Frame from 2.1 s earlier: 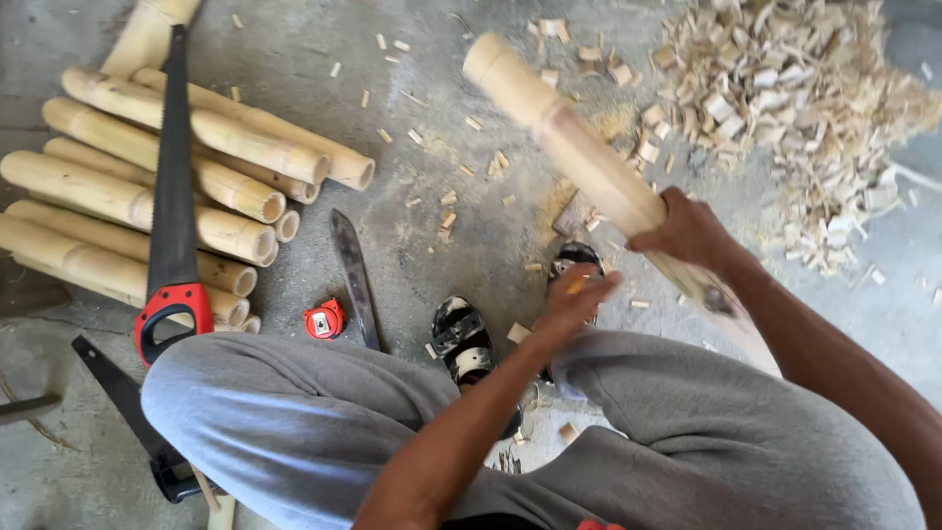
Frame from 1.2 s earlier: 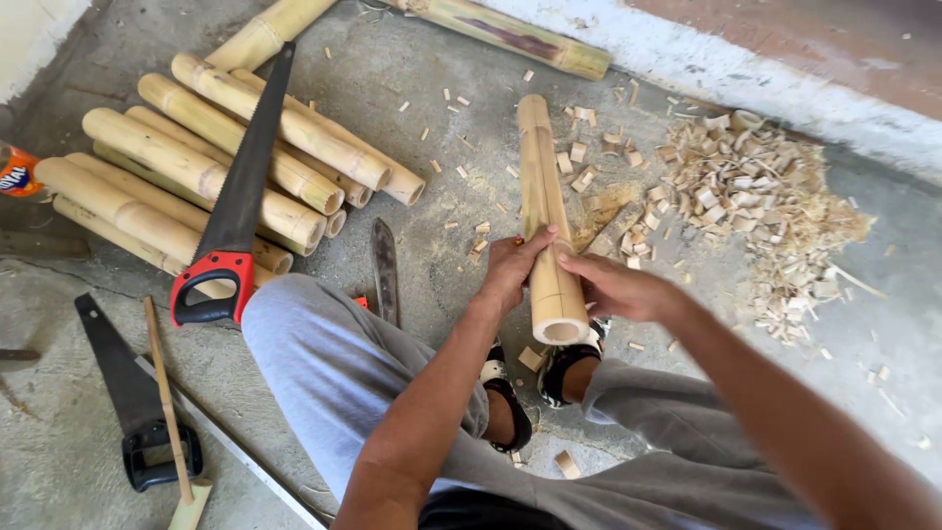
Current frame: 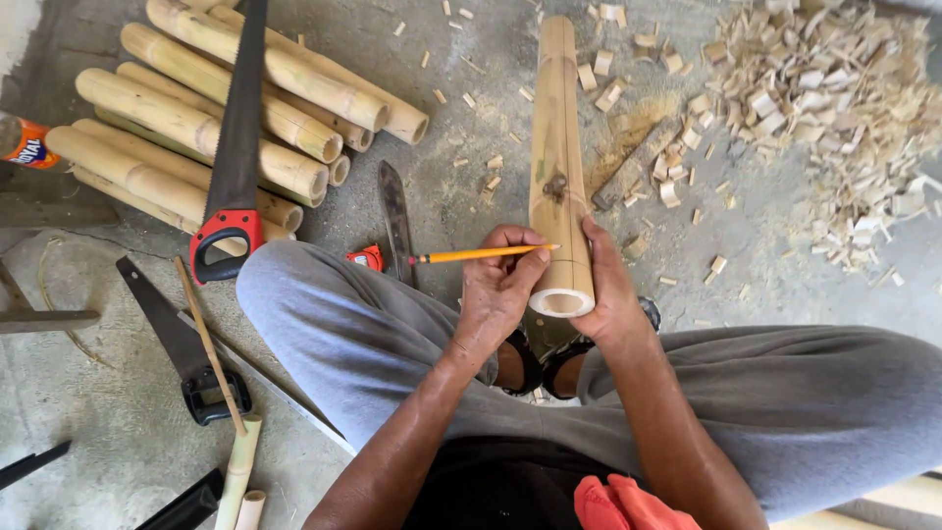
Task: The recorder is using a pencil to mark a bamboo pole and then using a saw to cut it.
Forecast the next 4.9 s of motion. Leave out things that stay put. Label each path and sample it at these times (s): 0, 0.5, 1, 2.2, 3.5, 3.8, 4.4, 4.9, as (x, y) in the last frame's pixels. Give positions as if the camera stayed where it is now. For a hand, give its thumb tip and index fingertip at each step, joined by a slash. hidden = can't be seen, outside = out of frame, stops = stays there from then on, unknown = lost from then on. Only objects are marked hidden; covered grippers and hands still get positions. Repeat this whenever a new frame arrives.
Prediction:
bamboo pole with dark knot and pencil marks: (559, 169) (557, 165) (558, 161) (563, 160) (567, 156) (564, 146) (547, 143) (543, 141)
yellow pencil: (483, 253) (481, 249) (486, 246) (460, 265) (512, 229) (470, 293) (507, 321) (502, 316)
left hand: (541, 250)/(539, 243) (544, 253)/(540, 254) (545, 254)/(540, 256) (527, 272)/(525, 273) (558, 252)/(557, 259) (547, 285)/(539, 279) (561, 244)/(551, 238) (554, 240)/(542, 237)
right hand: (589, 221)/(554, 222) (591, 219)/(556, 220) (592, 219)/(554, 220) (591, 219)/(553, 222) (577, 224)/(547, 232) (581, 211)/(547, 217) (588, 176)/(550, 179) (584, 172)/(544, 178)

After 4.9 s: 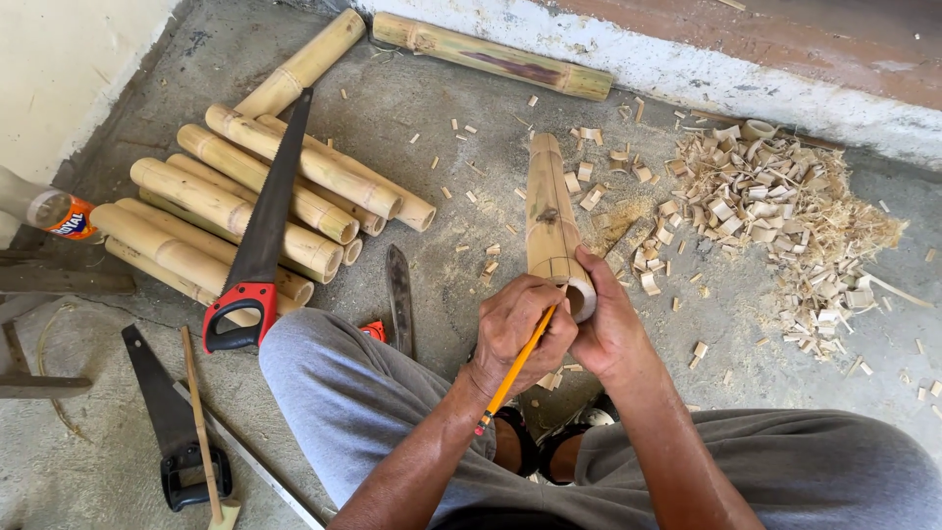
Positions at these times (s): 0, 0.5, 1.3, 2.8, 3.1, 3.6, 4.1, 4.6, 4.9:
bamboo pole with dark knot and pencil marks: (552, 224) (553, 222) (559, 195) (561, 199) (554, 200) (528, 232) (533, 241) stops
yellow pencil: (520, 364) (522, 362) (538, 338) (507, 338) (517, 312) (478, 371) (479, 321) (476, 304) (479, 303)
left hand: (565, 300)/(556, 295) (565, 301)/(560, 296) (573, 277)/(565, 267) (551, 265)/(544, 252) (549, 244)/(535, 212) (516, 329)/(507, 320) (532, 306)/(527, 298) (529, 313)/(528, 315) (528, 313)/(529, 315)
right hand: (586, 249)/(552, 254) (584, 245)/(554, 250) (606, 185)/(559, 192) (603, 195)/(562, 202) (590, 205)/(560, 209) (557, 243)/(510, 247) (547, 258)/(522, 270) (553, 263)/(525, 273) (552, 266)/(524, 278)

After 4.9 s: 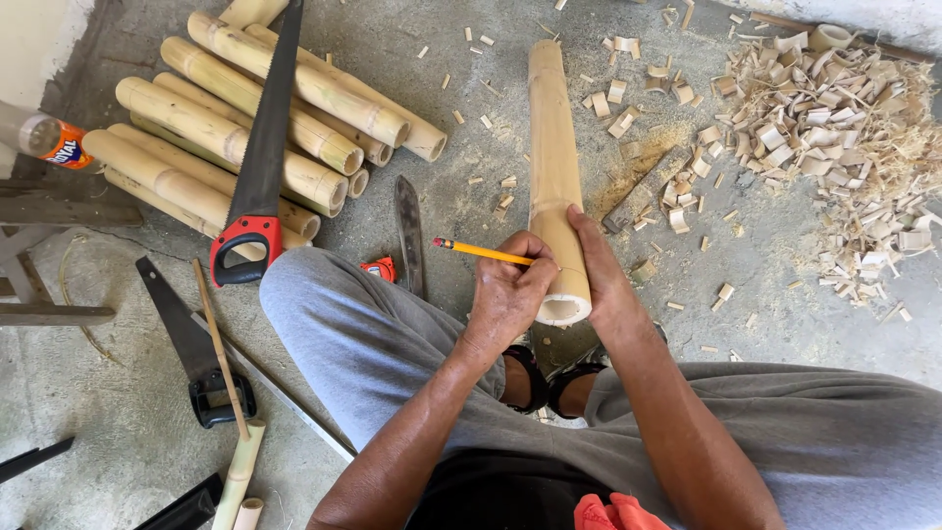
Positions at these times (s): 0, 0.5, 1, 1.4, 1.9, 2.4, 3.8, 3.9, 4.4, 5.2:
bamboo pole with dark knot and pencil marks: (555, 184) (556, 184) (556, 182) (556, 185) (558, 184) (555, 183) (555, 193) (555, 195) (553, 206) (580, 224)
yellow pencil: (492, 253) (483, 273) (472, 276) (508, 253) (509, 266) (492, 279) (475, 271) (475, 268) (459, 269) (531, 234)
left hand: (546, 265)/(547, 267) (544, 284)/(544, 288) (543, 294)/(540, 296) (564, 276)/(563, 273) (559, 291)/(559, 293) (559, 306)/(554, 307) (540, 279)/(540, 283) (540, 274)/(538, 279) (495, 239)/(499, 236) (582, 239)/(566, 153)
right hand: (574, 210)/(542, 222) (572, 213)/(544, 226) (573, 212)/(542, 225) (572, 212)/(542, 225) (568, 217)/(539, 232) (569, 217)/(539, 230) (580, 218)/(546, 227) (582, 218)/(547, 228) (549, 232)/(540, 233) (579, 169)/(534, 188)

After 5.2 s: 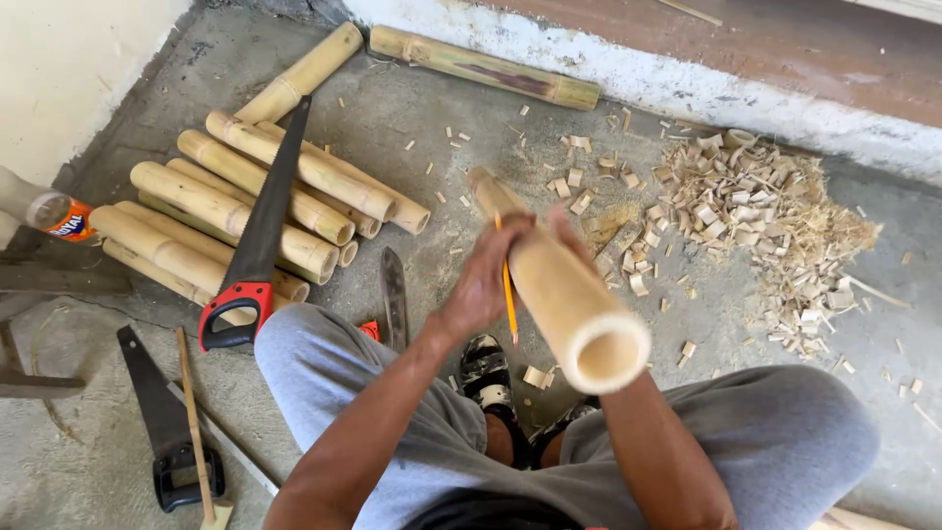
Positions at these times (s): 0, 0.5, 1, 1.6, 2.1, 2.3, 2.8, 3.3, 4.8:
bamboo pole with dark knot and pencil marks: (551, 280) (520, 238) (525, 226) stops
yellow pencil: (508, 287) (422, 352) (464, 302) (468, 284) (468, 282) (463, 296) (461, 298) (489, 277) (492, 363)
left hand: (551, 291)/(534, 221) (455, 312)/(462, 291) (517, 296)/(516, 293) (513, 293)/(514, 297) (515, 295)/(515, 302) (514, 308)/(513, 315) (509, 314)/(509, 320) (533, 300)/(532, 301) (510, 334)/(503, 308)
right hand: (547, 234)/(512, 250) (528, 247)/(506, 265) (547, 260)/(519, 268) (547, 265)/(521, 272) (548, 265)/(520, 273) (546, 264)/(520, 273) (547, 264)/(519, 276) (540, 270)/(511, 283) (521, 283)/(508, 292)

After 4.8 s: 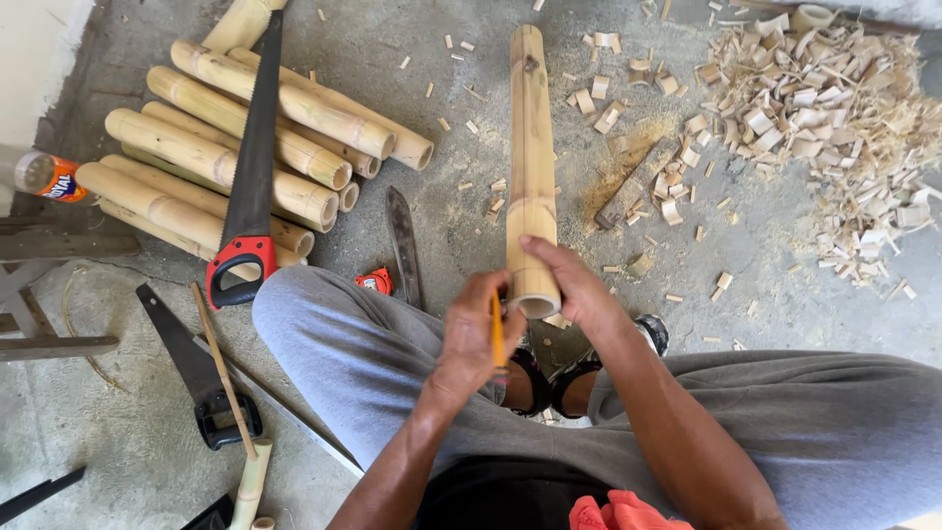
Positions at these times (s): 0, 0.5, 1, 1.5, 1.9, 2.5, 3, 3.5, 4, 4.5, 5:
bamboo pole with dark knot and pencil marks: (533, 174) (503, 183) (513, 175) (513, 159) (512, 160) (512, 158) (515, 159) stops
yellow pencil: (497, 331) (469, 328) (491, 319) (494, 306) (434, 287) (438, 249) (466, 196) (466, 196) (464, 196) (465, 201) (459, 219)
left hand: (515, 298)/(506, 270) (504, 303)/(502, 289) (508, 300)/(498, 279) (506, 273)/(491, 244) (482, 249)/(483, 231) (497, 231)/(498, 226) (518, 214)/(520, 220) (518, 215)/(518, 222) (517, 215)/(518, 222) (518, 218)/(522, 226) (517, 239)/(521, 249)
right hand: (526, 237)/(514, 245) (509, 232)/(490, 242) (515, 227)/(526, 225) (542, 184)/(519, 189) (544, 184)/(519, 189) (543, 185)/(518, 194) (543, 188)/(512, 198) (544, 192)/(514, 201) stops

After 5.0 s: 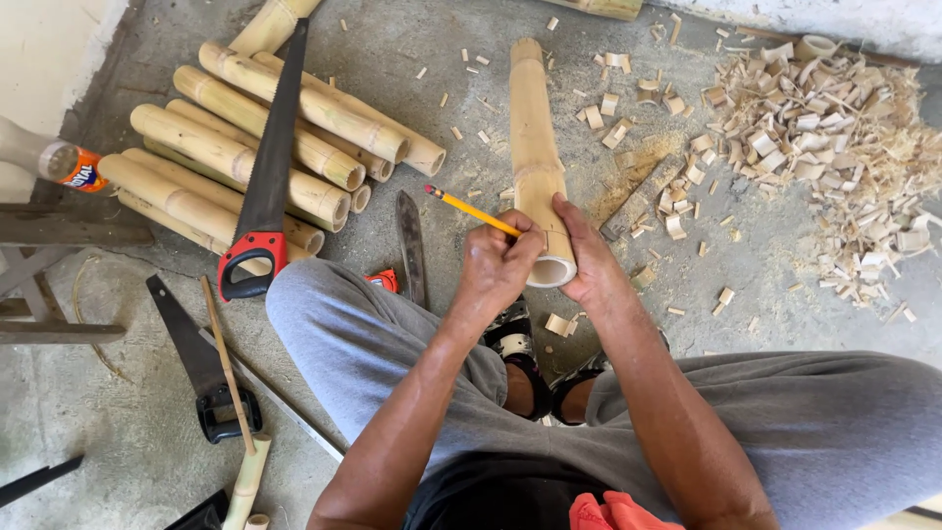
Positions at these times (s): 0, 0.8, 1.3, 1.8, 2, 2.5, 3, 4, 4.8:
bamboo pole with dark knot and pencil marks: (536, 165) (539, 164) (533, 161) (533, 169) (530, 168) (526, 171) (527, 169) (594, 193) (729, 283)
yellow pencil: (477, 213) (510, 198) (502, 215) (454, 228) (454, 226) (455, 222) (455, 220) (467, 277) (501, 281)
left hand: (532, 235)/(536, 245) (553, 227)/(552, 228) (547, 243)/(545, 249) (518, 225)/(518, 225) (516, 224)/(518, 226) (517, 225)/(519, 227) (518, 230)/(521, 231) (503, 268)/(507, 262) (523, 277)/(526, 272)
right hand: (559, 197)/(531, 205) (557, 202)/(530, 208) (554, 200)/(530, 208) (561, 200)/(534, 207) (561, 202)/(535, 205) (558, 202)/(533, 206) (559, 202)/(536, 206) (593, 248)/(618, 223) (763, 336)/(777, 301)

